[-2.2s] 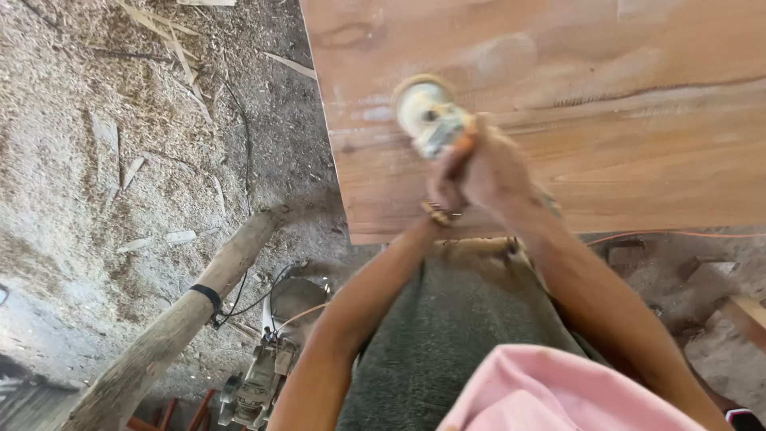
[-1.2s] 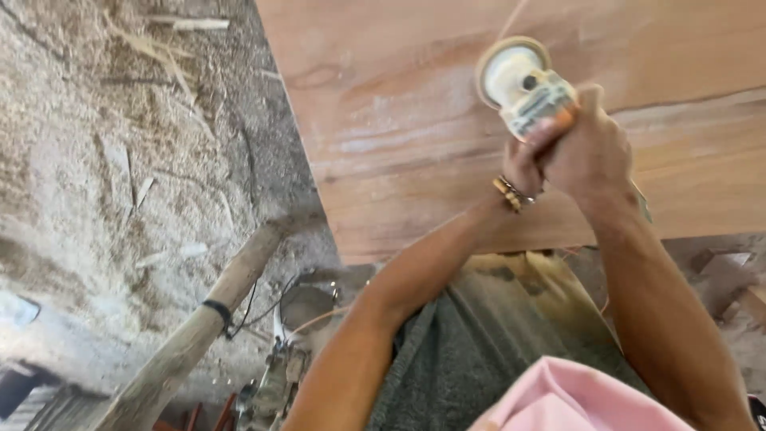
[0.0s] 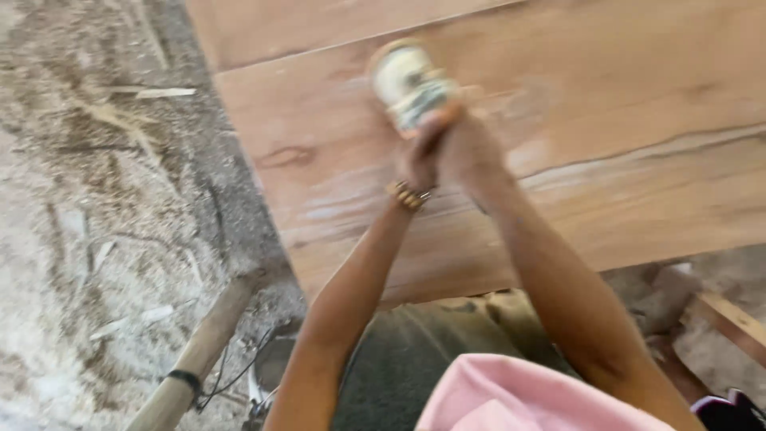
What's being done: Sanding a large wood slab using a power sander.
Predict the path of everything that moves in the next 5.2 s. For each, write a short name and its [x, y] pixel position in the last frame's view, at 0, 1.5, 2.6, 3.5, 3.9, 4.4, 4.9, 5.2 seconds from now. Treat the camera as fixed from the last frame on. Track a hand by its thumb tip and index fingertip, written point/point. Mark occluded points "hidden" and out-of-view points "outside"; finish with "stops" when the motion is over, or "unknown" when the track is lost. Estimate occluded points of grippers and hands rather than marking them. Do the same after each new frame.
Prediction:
corded angle grinder with sanding disc: [426, 108] [576, 88] [639, 101] [519, 151] [578, 147] [490, 188] [594, 186] [489, 212]
left hand: [438, 135]/[445, 117] [592, 86]/[593, 88] [660, 114]/[640, 100] [517, 170]/[526, 161] [589, 164]/[574, 175] [496, 198]/[499, 184] [611, 196]/[601, 188] [522, 227]/[527, 210]
right hand: [437, 134]/[445, 119] [590, 103]/[620, 69] [632, 126]/[659, 102] [536, 170]/[552, 145] [568, 167]/[569, 162] [490, 214]/[508, 195] [569, 206]/[591, 195] [508, 228]/[524, 211]

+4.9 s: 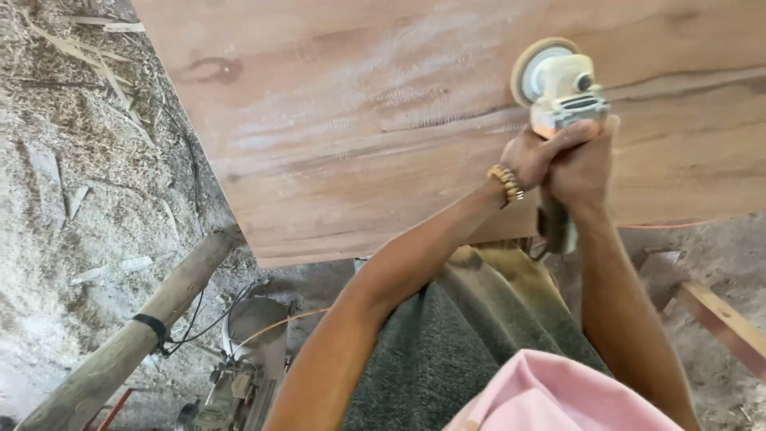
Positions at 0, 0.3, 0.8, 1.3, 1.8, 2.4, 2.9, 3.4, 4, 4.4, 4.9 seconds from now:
corded angle grinder with sanding disc: [566, 116] [448, 145] [691, 149] [521, 168] [754, 150] [661, 203] [674, 194] [569, 236] outside [720, 173] [742, 189]
left hand: [584, 130]/[579, 126] [482, 163]/[493, 148] [704, 163]/[679, 162] [524, 178]/[532, 158] [763, 167]/[742, 157] [641, 204]/[627, 185] [655, 212]/[644, 193] [587, 247]/[589, 227] outside/[749, 189] [703, 187]/[705, 165] [720, 195]/[701, 181]
right hand: [533, 137]/[560, 125] [466, 163]/[488, 146] [662, 161]/[697, 157] [534, 189]/[549, 176] [737, 173]/outside [590, 211]/[598, 200] [641, 219]/[654, 210] [583, 252]/[606, 236] [758, 196]/outside [734, 186]/[739, 181] [746, 201]/outside

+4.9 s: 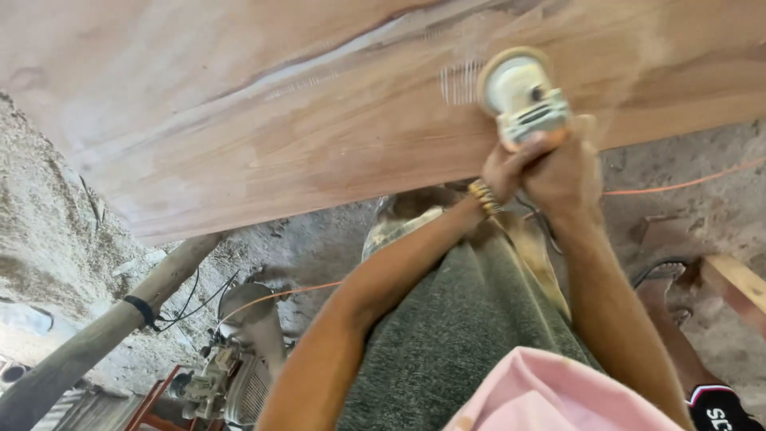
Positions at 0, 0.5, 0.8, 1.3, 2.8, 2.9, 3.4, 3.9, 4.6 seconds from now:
corded angle grinder with sanding disc: [534, 125] [621, 119] [541, 158] [636, 67] [449, 54] [498, 54] outside [329, 100] [678, 8]
left hand: [526, 135]/[528, 123] [625, 144]/[622, 135] [555, 171]/[561, 157] [641, 84]/[626, 96] [454, 85]/[467, 70] [502, 65]/[512, 47] outside/[714, 29] [331, 107]/[357, 86] [705, 3]/outside
right hand: [507, 137]/[545, 126] [586, 145]/[621, 138] [544, 176]/[582, 159] [583, 86]/[624, 70] [436, 83]/[472, 55] [486, 66]/[536, 30] [669, 11]/outside [347, 114]/[362, 93] [676, 20]/outside

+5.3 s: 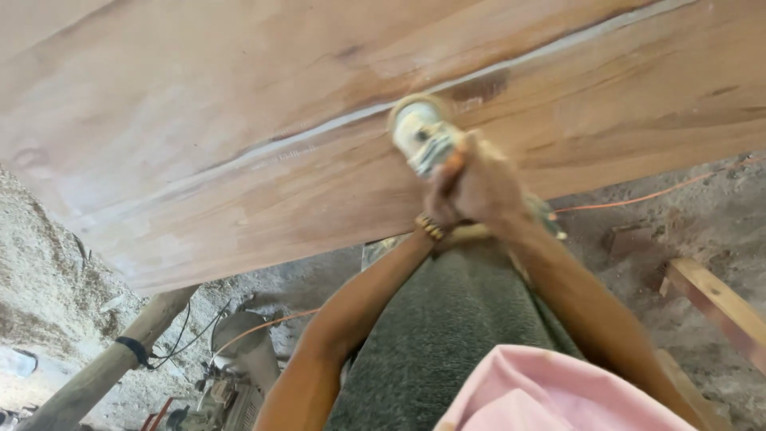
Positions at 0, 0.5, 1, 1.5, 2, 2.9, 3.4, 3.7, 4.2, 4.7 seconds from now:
corded angle grinder with sanding disc: [439, 152] [580, 105] [535, 107] [488, 127] [534, 106] [373, 107] [618, 27] [487, 47] [542, 40] [509, 65]
left hand: [451, 164]/[468, 145] [573, 125]/[571, 123] [528, 125]/[540, 108] [505, 137]/[517, 129] [542, 117]/[536, 128] [385, 102]/[414, 82] [630, 37]/[623, 55] [504, 58]/[499, 70] [551, 52]/[558, 45] [526, 78]/[526, 66]
right hand: [448, 159]/[467, 148] [536, 130]/[555, 123] [527, 127]/[562, 114] [476, 145]/[490, 138] [490, 141]/[501, 136] [398, 106]/[410, 86] [579, 45]/[609, 36] [471, 64]/[481, 57] [526, 54]/[549, 37] [514, 80]/[532, 62]

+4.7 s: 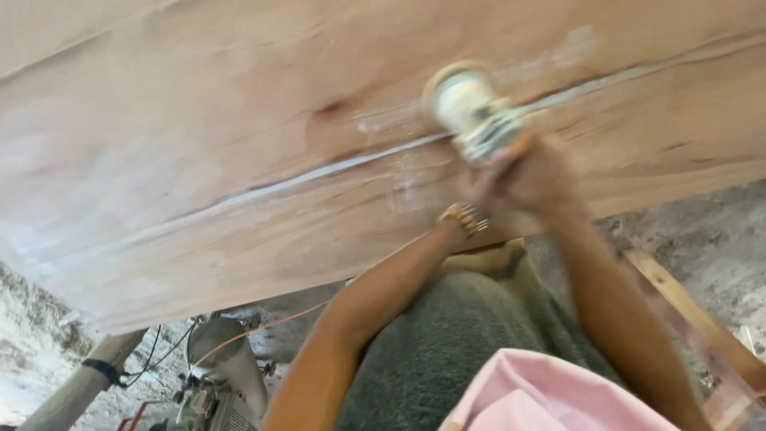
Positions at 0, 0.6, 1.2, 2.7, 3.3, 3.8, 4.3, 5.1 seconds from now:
corded angle grinder with sanding disc: [492, 138] [316, 43] outside outside [500, 132] [726, 72] [554, 123] [628, 128]
left hand: [508, 154]/[507, 134] [313, 57]/[348, 24] outside outside [506, 140]/[525, 113] [739, 92]/[696, 95] [555, 136]/[558, 124] [622, 144]/[626, 132]
right hand: [498, 154]/[513, 137] [340, 65]/[358, 36] outside outside [524, 146]/[544, 115] [693, 95]/[719, 89] [573, 145]/[587, 133] [633, 157]/[665, 132]

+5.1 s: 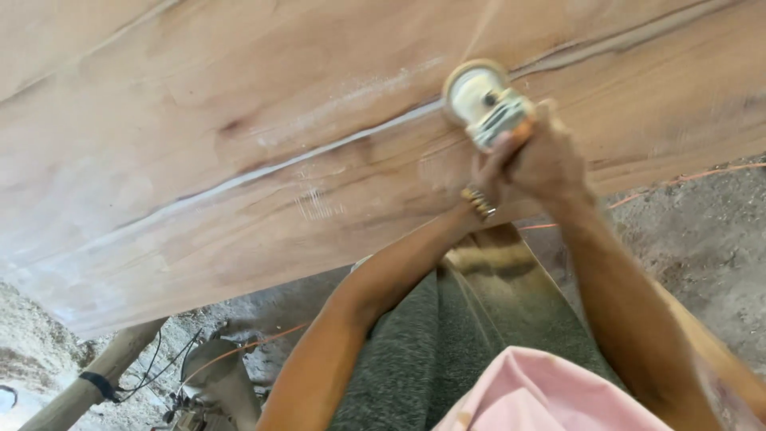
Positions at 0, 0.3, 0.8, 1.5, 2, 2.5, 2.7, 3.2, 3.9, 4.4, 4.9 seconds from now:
corded angle grinder with sanding disc: [502, 123] [627, 99] [378, 168] [619, 94] [534, 108] [320, 190] [418, 149] [633, 87] [451, 157] [598, 107] [588, 135]
left hand: [505, 140]/[514, 129] [632, 104]/[628, 102] [383, 176]/[399, 157] [626, 107]/[626, 98] [550, 119]/[538, 127] [322, 197]/[346, 168] [420, 159]/[437, 143] [647, 88]/[648, 87] [472, 180]/[474, 160] [613, 122]/[614, 122] [601, 149]/[589, 151]
right hand: [497, 149]/[527, 124] [607, 123]/[639, 110] [388, 187]/[403, 168] [607, 121]/[640, 103] [510, 129]/[523, 124] [336, 200]/[354, 178] [415, 167]/[443, 148] [621, 101]/[671, 83] [463, 173]/[481, 153] [581, 120]/[604, 119] [532, 157]/[548, 152]

